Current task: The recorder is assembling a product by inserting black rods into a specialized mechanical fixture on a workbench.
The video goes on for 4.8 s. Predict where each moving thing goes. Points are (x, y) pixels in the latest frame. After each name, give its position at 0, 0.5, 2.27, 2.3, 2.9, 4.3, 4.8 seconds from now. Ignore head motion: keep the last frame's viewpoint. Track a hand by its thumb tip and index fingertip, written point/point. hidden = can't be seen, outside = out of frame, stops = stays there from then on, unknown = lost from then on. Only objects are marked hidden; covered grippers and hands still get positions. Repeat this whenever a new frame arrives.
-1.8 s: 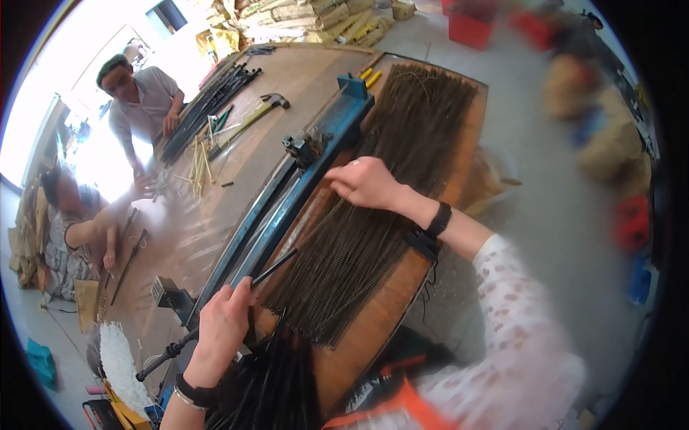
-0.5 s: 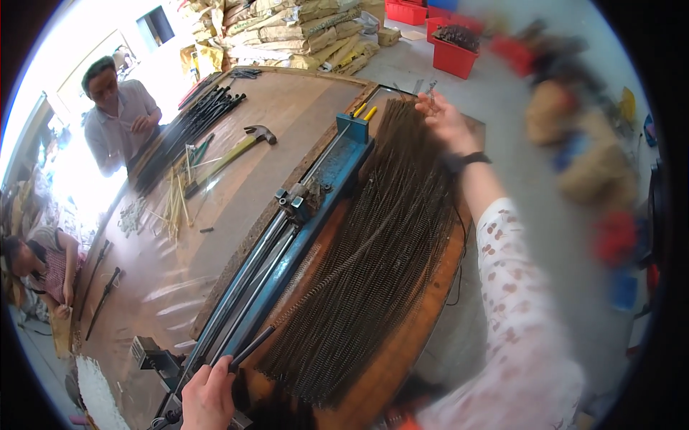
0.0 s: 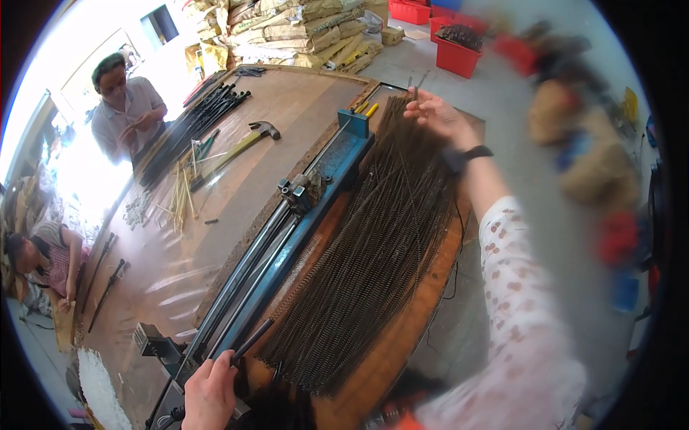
black umbrella shaft rod: (213, 374) (215, 384) (177, 403) (186, 404) outside (161, 407) (163, 396)
long metal coil spring: (361, 210) (355, 216) (291, 296) (283, 313) (172, 315) (252, 252) (258, 246)
left hand: (228, 374)/(230, 358) (231, 382)/(230, 366) (199, 384)/(202, 365) (206, 385)/(210, 366) (126, 422)/(118, 414) (190, 354)/(185, 351) (196, 347)/(198, 345)
right hand: (417, 104)/(408, 94) (411, 98)/(412, 94) (286, 315)/(267, 304) (281, 330)/(260, 322) (274, 281)/(263, 275) (304, 183)/(304, 180) (317, 175)/(313, 173)

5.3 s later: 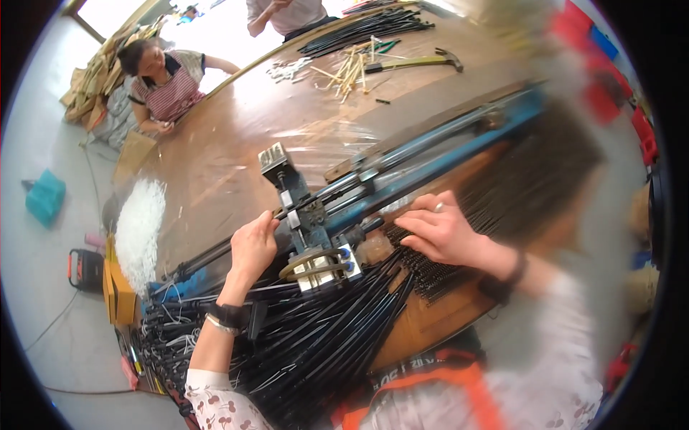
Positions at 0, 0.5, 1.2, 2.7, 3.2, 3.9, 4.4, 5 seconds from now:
black umbrella shaft rod: (235, 243) (256, 242) (242, 217) hidden hidden hidden hidden hidden
black umbrella shaft rod: hidden hidden (326, 332) (399, 209) (341, 235) (164, 259) (163, 315) (219, 254)
long metal coil spring: hidden hidden (473, 235) (490, 184) (466, 190) (344, 128) (223, 153) (389, 154)
left hand: (277, 220)/(269, 226) (273, 220)/(266, 224) (327, 316)/(329, 315) (364, 219)/(392, 191) (327, 226)/(354, 204) (171, 245)/(168, 223) (176, 292)/(170, 274) (293, 208)/(290, 207)
right hand: (409, 240)/(404, 221) (380, 230)/(370, 222) (427, 295)/(422, 288) (457, 196)/(461, 161) (426, 212)/(421, 198) (362, 179)/(357, 179) (289, 210)/(296, 205) (467, 120)/(469, 119)

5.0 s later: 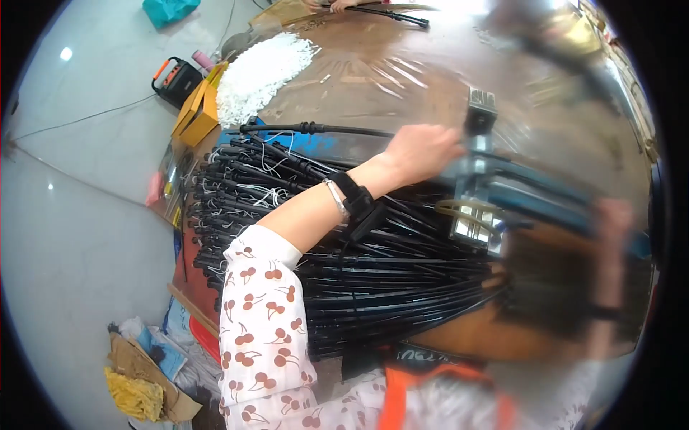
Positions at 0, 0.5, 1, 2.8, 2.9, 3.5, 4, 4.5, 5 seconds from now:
black umbrella shaft rod: (377, 133) (380, 138) (355, 138) (346, 117) stops
black umbrella shaft rod: hidden hidden hidden (437, 264) (442, 265) (529, 204) (544, 222) (522, 221) (528, 229)
long metal coil spring: hidden hidden hidden (575, 293) (575, 295) (602, 275) (626, 303) (602, 280) (573, 280)
left hand: (453, 150)/(449, 146) (458, 158)/(451, 149) (445, 149)/(435, 147) (449, 277)/(466, 264) (453, 278)/(470, 265) (530, 226)/(548, 222) (550, 242)/(568, 234) (531, 242)/(549, 239) (532, 249)/(553, 250)
right hand: (603, 206)/(605, 206) (603, 211)/(604, 209) (537, 245)/(543, 232) (525, 273)/(520, 265) (526, 274)/(520, 266) (578, 266)/(600, 248) (602, 284)/(610, 281) (566, 275)/(573, 263) (622, 256)/(623, 258)

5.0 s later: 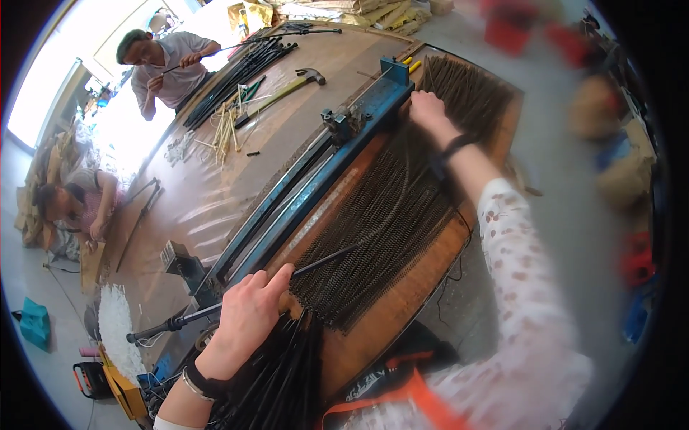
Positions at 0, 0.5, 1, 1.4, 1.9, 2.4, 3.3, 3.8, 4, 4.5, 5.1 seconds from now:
black umbrella shaft rod: (248, 296) (251, 294) (226, 309) (189, 312) (178, 332) (112, 381) (161, 338) (173, 332) (177, 328) (175, 331) (153, 318)
long metal coil spring: (405, 183) (408, 179) (391, 172) (341, 212) (303, 257) (162, 233) (266, 207) (277, 200) (265, 218) hidden hidden
left hand: (276, 290)/(289, 266) (281, 289)/(289, 265) (248, 294)/(255, 272) (215, 301)/(227, 280) (192, 325)/(199, 307) (111, 368)/(103, 360) (184, 314)/(184, 306) (199, 296)/(199, 298) (202, 295)/(202, 301) (197, 298)/(194, 303) (166, 309)/(163, 304)
right hand: (410, 107)/(414, 104) (441, 99)/(441, 96) (399, 145)/(404, 155) (336, 233)/(326, 218) (284, 274)/(261, 259) (186, 285)/(185, 281) (307, 149)/(308, 148) (327, 143)/(324, 141) (311, 177)/(304, 174) (292, 274)/(276, 265) (353, 312)/(342, 304)

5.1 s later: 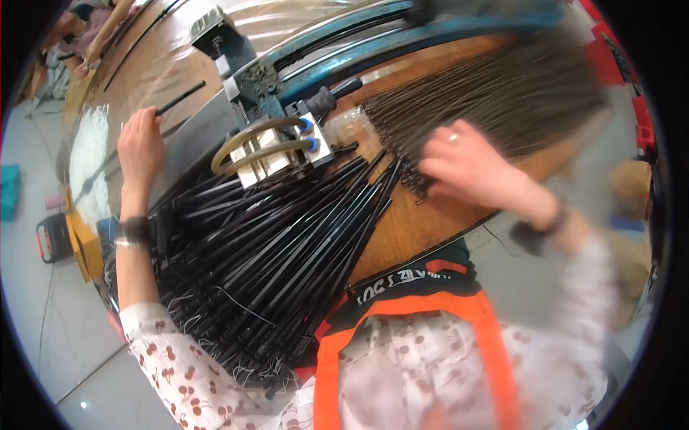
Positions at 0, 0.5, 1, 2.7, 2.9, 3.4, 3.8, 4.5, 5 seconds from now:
black umbrella shaft rod: hidden (318, 283) (327, 297) (332, 55) (324, 37) (356, 48) (338, 56) (142, 98) (65, 248)
long metal coil spring: hidden hidden hidden (526, 65) (517, 48) (524, 58) (533, 69) (413, 19) outside
left hand: (158, 119)/(157, 110) (358, 253)/(356, 252) (373, 227)/(368, 222) (355, 65)/(380, 38) (365, 50)/(387, 32) (384, 58)/(411, 38) (369, 63)/(387, 47) (170, 80)/(188, 51) (72, 221)/(62, 207)
right hand: (434, 184)/(435, 167) (414, 139)/(427, 139) (418, 123)/(436, 127) (474, 66)/(475, 27) (500, 42)/(503, 34) (517, 40)/(522, 38) (475, 75)/(485, 24) (447, 48)/(447, 19) (225, 70)/(224, 63)

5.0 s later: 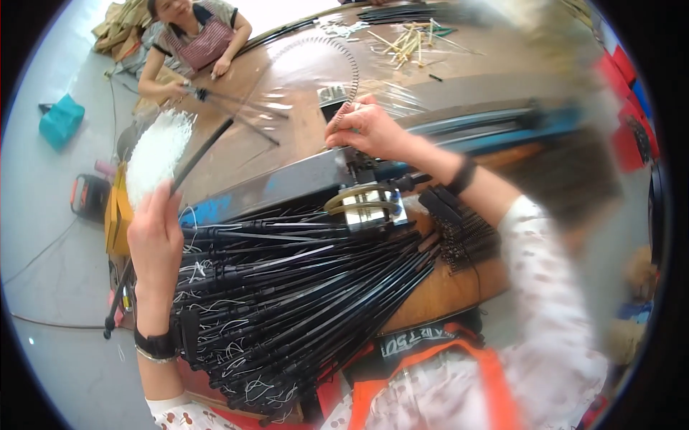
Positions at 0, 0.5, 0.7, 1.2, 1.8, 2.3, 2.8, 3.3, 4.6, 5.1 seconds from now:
black umbrella shaft rod: (156, 210) (175, 227) (242, 174) (257, 181) (264, 176) (275, 177) (238, 160) hidden hidden hidden
black umbrella shaft rod: hidden hidden hidden hidden hidden hidden hidden (288, 232) (425, 140) (396, 134)
long metal coil spring: (323, 41) (377, 127) (435, 122) (426, 128) hidden hidden hidden hidden hidden hidden
long metal coil spring: hidden hidden hidden hidden hidden hidden hidden (494, 186) (547, 168) (533, 161)
left hand: (175, 195)/(170, 179) (205, 204)/(203, 190) (298, 164)/(299, 156) (325, 156)/(319, 158) (318, 160)/(309, 163) (313, 161)/(305, 165) (265, 155)/(265, 149) (327, 250)/(318, 244) (434, 154)/(477, 136) (406, 145)/(430, 134)
right hand: (331, 145)/(330, 139) (431, 118)/(429, 119) (501, 110)/(500, 109) (506, 113)/(507, 112) (476, 156)/(469, 145) (418, 195)/(413, 183) (451, 210)/(451, 204) (460, 209)/(452, 201) (525, 158)/(534, 137) (491, 179)/(501, 141)

